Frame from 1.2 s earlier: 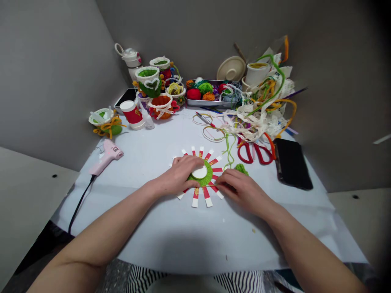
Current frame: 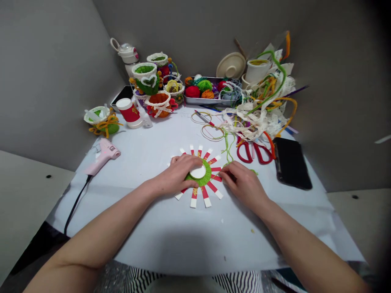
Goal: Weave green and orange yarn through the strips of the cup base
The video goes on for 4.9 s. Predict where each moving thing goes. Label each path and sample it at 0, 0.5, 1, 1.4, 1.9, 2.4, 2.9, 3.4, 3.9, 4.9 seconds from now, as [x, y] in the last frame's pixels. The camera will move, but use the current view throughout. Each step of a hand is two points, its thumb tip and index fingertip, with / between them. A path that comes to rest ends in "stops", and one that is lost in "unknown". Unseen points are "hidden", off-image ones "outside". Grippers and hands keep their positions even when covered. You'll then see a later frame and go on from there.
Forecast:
green yarn: [229, 158] [228, 157] [228, 161] [228, 165] [227, 169] [226, 166] [225, 156] [225, 157] [225, 156] [244, 180]
left hand: [199, 184]/[204, 169] [203, 182]/[202, 162] [197, 179]/[203, 166] [196, 182]/[204, 170] [197, 185]/[203, 172] [198, 186]/[205, 173] [200, 185]/[205, 168] [186, 173]/[201, 169] [198, 181]/[201, 168] [199, 183]/[202, 171]
right hand: [222, 172]/[223, 177] [220, 172]/[221, 177] [218, 181]/[216, 184] [224, 192]/[222, 197] [226, 198]/[227, 206] [224, 183]/[224, 188] [216, 172]/[219, 177] [216, 176]/[214, 179] [217, 176]/[215, 178] [256, 84]/[256, 82]

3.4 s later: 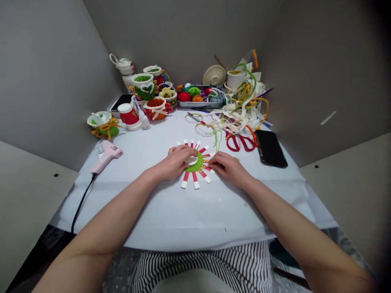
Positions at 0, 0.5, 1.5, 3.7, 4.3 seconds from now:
green yarn: [218, 146] [217, 146] [235, 167] hidden [218, 144]
left hand: [185, 164]/[198, 159] [196, 170]/[198, 159] stops
right hand: [211, 164]/[210, 167] [212, 164]/[211, 166] [235, 88]/[235, 86] unknown

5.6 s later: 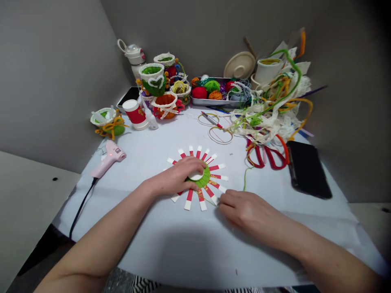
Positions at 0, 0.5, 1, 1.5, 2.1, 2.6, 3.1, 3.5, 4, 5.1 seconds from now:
green yarn: [245, 179] [249, 167] [249, 168] [249, 172] [246, 178] [248, 172] [250, 168] [248, 171] [247, 177] [255, 170]
left hand: [202, 189]/[202, 180] [202, 183]/[203, 179] [204, 183]/[205, 165] [193, 178]/[208, 176] [200, 190]/[209, 174] [200, 191]/[209, 173] [204, 186]/[208, 170] [198, 179]/[209, 168] [200, 187]/[208, 173] [201, 187]/[206, 174]
right hand: [225, 207]/[230, 219] [220, 179]/[225, 185] [219, 177]/[224, 183] [220, 187]/[214, 190] [220, 203]/[221, 212] [223, 190]/[224, 196] [221, 179]/[224, 185] [219, 185]/[216, 188] [220, 200]/[220, 206] [223, 177]/[227, 184]

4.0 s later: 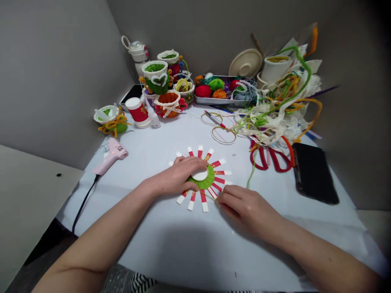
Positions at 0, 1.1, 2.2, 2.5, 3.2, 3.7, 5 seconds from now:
green yarn: [250, 179] [258, 172] [248, 174] [247, 181] [253, 169] [254, 170] [249, 179]
right hand: [221, 201]/[221, 208] [224, 178]/[229, 186] [223, 196]/[218, 200] [221, 209]/[225, 220] [223, 178]/[224, 183] [221, 180]/[221, 184] [230, 210]/[235, 220]

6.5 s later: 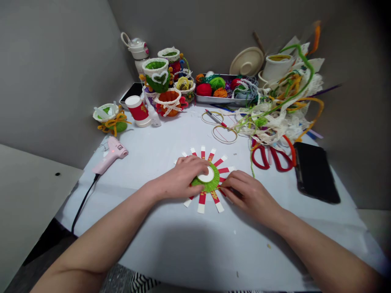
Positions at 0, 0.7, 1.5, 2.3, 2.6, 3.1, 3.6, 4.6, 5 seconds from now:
green yarn: [252, 171] [251, 175] [250, 159] [252, 168] [251, 168] [254, 178] [259, 170] [257, 170] [256, 171]
left hand: [203, 185]/[207, 180] [203, 188]/[203, 180] [202, 188]/[203, 180] [198, 181]/[205, 182] [204, 189]/[206, 181] [205, 191]/[205, 183] [204, 192]/[204, 184] [198, 179]/[213, 174] [206, 186]/[211, 177]
right hand: [222, 187]/[221, 191] [230, 204]/[229, 212] [228, 176]/[231, 183] [223, 186]/[224, 192] [225, 189]/[224, 193] [235, 207]/[239, 217] [235, 190]/[237, 198] [225, 184]/[222, 187] [225, 188]/[220, 190]

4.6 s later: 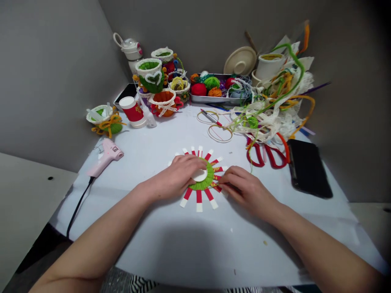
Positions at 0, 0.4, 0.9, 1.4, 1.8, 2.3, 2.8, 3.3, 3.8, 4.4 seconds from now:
green yarn: [251, 168] [250, 169] [254, 176] [259, 179] [263, 179] [259, 168] [259, 168] [254, 170] [252, 175] [252, 169]
left hand: [195, 178]/[208, 173] [202, 185]/[207, 176] [203, 189]/[206, 180] [202, 189]/[205, 180] [201, 189]/[206, 180] [202, 189]/[207, 179] [203, 184]/[210, 170] [203, 188]/[209, 178] stops
right hand: [221, 183]/[218, 186] [221, 187]/[216, 189] [231, 206]/[233, 215] [234, 208]/[241, 219] [235, 202]/[243, 213] [223, 173]/[231, 183] [221, 176]/[225, 183] [222, 185]/[220, 189] [232, 204]/[234, 214] [230, 191]/[232, 199]

